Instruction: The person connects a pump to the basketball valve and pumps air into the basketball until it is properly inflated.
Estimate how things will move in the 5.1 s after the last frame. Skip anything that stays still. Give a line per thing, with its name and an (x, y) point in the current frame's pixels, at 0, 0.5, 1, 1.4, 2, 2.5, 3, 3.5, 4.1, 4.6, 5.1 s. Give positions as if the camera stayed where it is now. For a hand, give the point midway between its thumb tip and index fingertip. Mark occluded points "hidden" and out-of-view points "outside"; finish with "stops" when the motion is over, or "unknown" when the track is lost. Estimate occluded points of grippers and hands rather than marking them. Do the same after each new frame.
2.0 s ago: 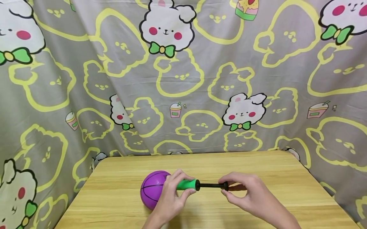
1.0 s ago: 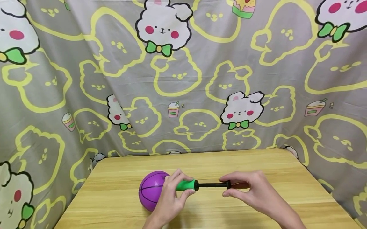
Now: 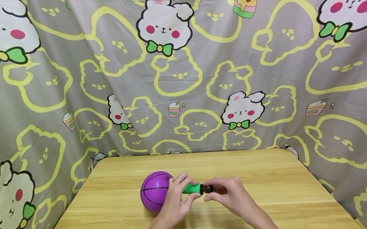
green and black hand pump: (197, 189) (195, 187) (190, 184) (188, 183) (189, 184) (192, 186) (194, 188) (194, 188) (188, 182) (187, 183) (191, 186)
left hand: (201, 192) (199, 191) (195, 187) (192, 185) (195, 187) (196, 190) (199, 192) (199, 191) (192, 185) (192, 185) (196, 189)
right hand: (204, 194) (204, 193) (219, 191) (228, 189) (220, 190) (210, 192) (203, 192) (204, 191) (222, 187) (224, 189) (216, 192)

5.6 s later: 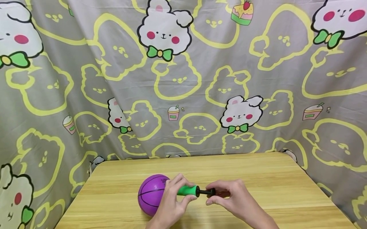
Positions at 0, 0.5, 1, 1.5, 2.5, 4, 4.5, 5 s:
green and black hand pump: (192, 191) (195, 194) (195, 192) (188, 185) (189, 186) (192, 188) (186, 184) (186, 184)
left hand: (198, 195) (201, 197) (199, 195) (192, 188) (194, 189) (196, 191) (190, 187) (190, 187)
right hand: (206, 198) (202, 200) (206, 198) (219, 192) (217, 191) (208, 193) (222, 188) (221, 189)

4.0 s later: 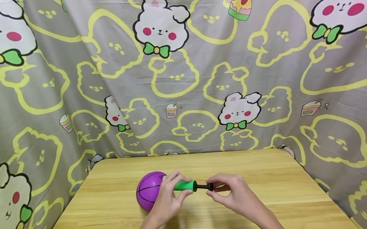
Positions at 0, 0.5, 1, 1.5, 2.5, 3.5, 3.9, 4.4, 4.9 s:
right hand: (206, 190) (219, 186) (219, 186) (211, 191) (199, 195) (216, 190) (224, 187) (217, 189) (208, 192)

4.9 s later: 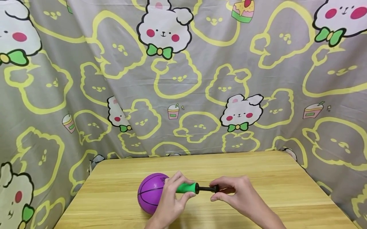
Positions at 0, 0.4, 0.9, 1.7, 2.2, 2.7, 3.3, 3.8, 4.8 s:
right hand: (211, 194) (206, 195) (202, 196) (218, 193) (228, 189) (218, 192) (207, 194) (204, 195) (228, 189)

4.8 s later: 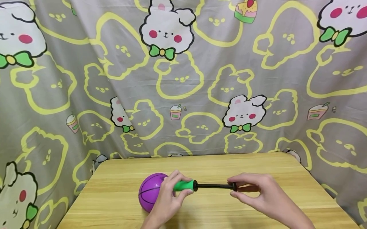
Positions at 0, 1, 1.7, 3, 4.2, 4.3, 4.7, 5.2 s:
green and black hand pump: (190, 185) (194, 190) (196, 190) (189, 186) (196, 192) (197, 193) (199, 193) (192, 187)
left hand: (194, 188) (199, 193) (201, 194) (193, 188) (202, 196) (202, 196) (203, 197) (196, 191)
right hand: (230, 190) (211, 193) (205, 192) (230, 191) (207, 197) (206, 197) (207, 198) (219, 194)

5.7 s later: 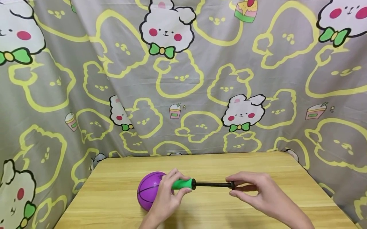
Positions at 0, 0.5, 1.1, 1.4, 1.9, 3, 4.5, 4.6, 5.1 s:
small purple basketball: (151, 190) (151, 192) (153, 192) (155, 193) (155, 191) (152, 190) (157, 190) (156, 189) (166, 187)
green and black hand pump: (188, 184) (190, 186) (193, 189) (196, 191) (196, 189) (191, 185) (199, 186) (200, 186) (204, 182)
left hand: (192, 187) (195, 189) (198, 193) (201, 195) (201, 193) (196, 188) (199, 189) (192, 186) (174, 185)
right hand: (229, 190) (222, 193) (210, 195) (206, 196) (208, 195) (221, 189) (208, 190) (209, 188) (212, 185)

